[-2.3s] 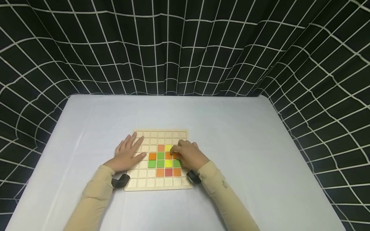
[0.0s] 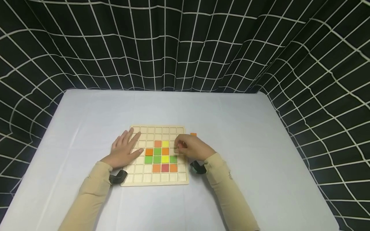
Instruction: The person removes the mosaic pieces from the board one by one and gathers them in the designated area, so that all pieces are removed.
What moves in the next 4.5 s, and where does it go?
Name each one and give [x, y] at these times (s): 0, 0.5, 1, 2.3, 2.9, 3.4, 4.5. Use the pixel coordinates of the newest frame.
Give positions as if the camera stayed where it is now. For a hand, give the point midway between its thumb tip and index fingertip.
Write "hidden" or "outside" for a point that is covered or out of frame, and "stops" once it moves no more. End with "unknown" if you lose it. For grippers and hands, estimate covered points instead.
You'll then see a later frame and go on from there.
green square tile: [173, 159] [173, 159] [173, 159] [192, 140] [202, 135] [202, 136] hidden
right hand: [179, 149] [175, 161] [175, 161] [193, 140] [205, 135] [205, 137] [198, 133]

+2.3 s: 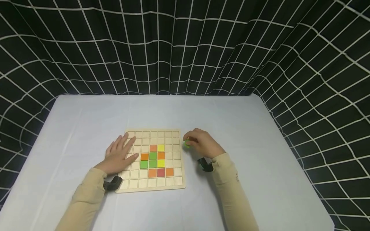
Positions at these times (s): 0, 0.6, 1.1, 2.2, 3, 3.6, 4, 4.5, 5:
green square tile: [187, 143] [197, 137] [197, 139] hidden [197, 140] stops
right hand: [188, 143] [200, 137] [201, 140] [193, 136] [170, 171] stops

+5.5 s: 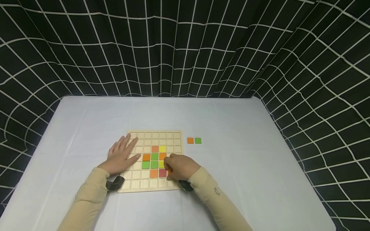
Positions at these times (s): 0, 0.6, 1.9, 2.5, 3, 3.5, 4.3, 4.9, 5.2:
orange square tile: [170, 171] [184, 154] [205, 140] stops
right hand: [172, 176] [185, 157] [208, 144] [208, 144] [194, 144] [166, 169] [166, 173] stops

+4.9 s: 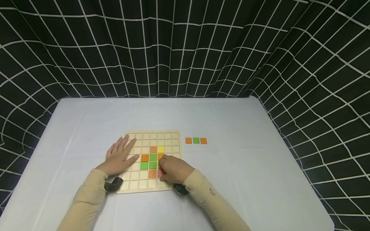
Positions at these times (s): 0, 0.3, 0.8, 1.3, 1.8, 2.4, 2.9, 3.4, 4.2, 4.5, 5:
red square tile: [160, 174] [160, 174] [161, 173] [159, 172] [163, 163] [208, 139] [212, 138] [212, 140] stops
right hand: [165, 176] [165, 175] [164, 176] [164, 177] [167, 167] [213, 139] [217, 141] [217, 143] [193, 142] [170, 157] [155, 176]

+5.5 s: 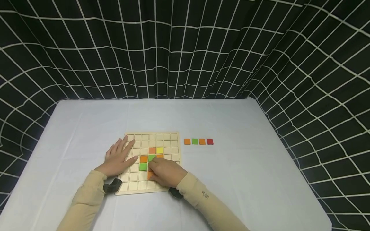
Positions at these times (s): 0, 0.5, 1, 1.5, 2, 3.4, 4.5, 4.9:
orange square tile: [150, 175] [151, 176] [158, 166] [188, 147] [213, 140] [218, 141] stops
right hand: [154, 176] [152, 178] [160, 165] [190, 147] [216, 142] [218, 135] [162, 166] [162, 166]

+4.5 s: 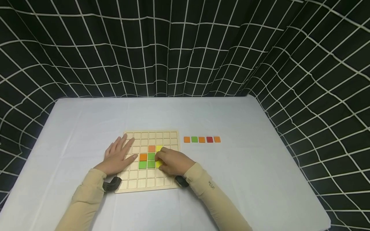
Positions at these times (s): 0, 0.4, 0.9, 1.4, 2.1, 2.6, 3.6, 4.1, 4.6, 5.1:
yellow square tile: [158, 164] [159, 164] [159, 164] [174, 153] [189, 148] stops
right hand: [162, 164] [161, 164] [160, 166] [177, 154] [191, 150] [190, 151] [164, 151] stops

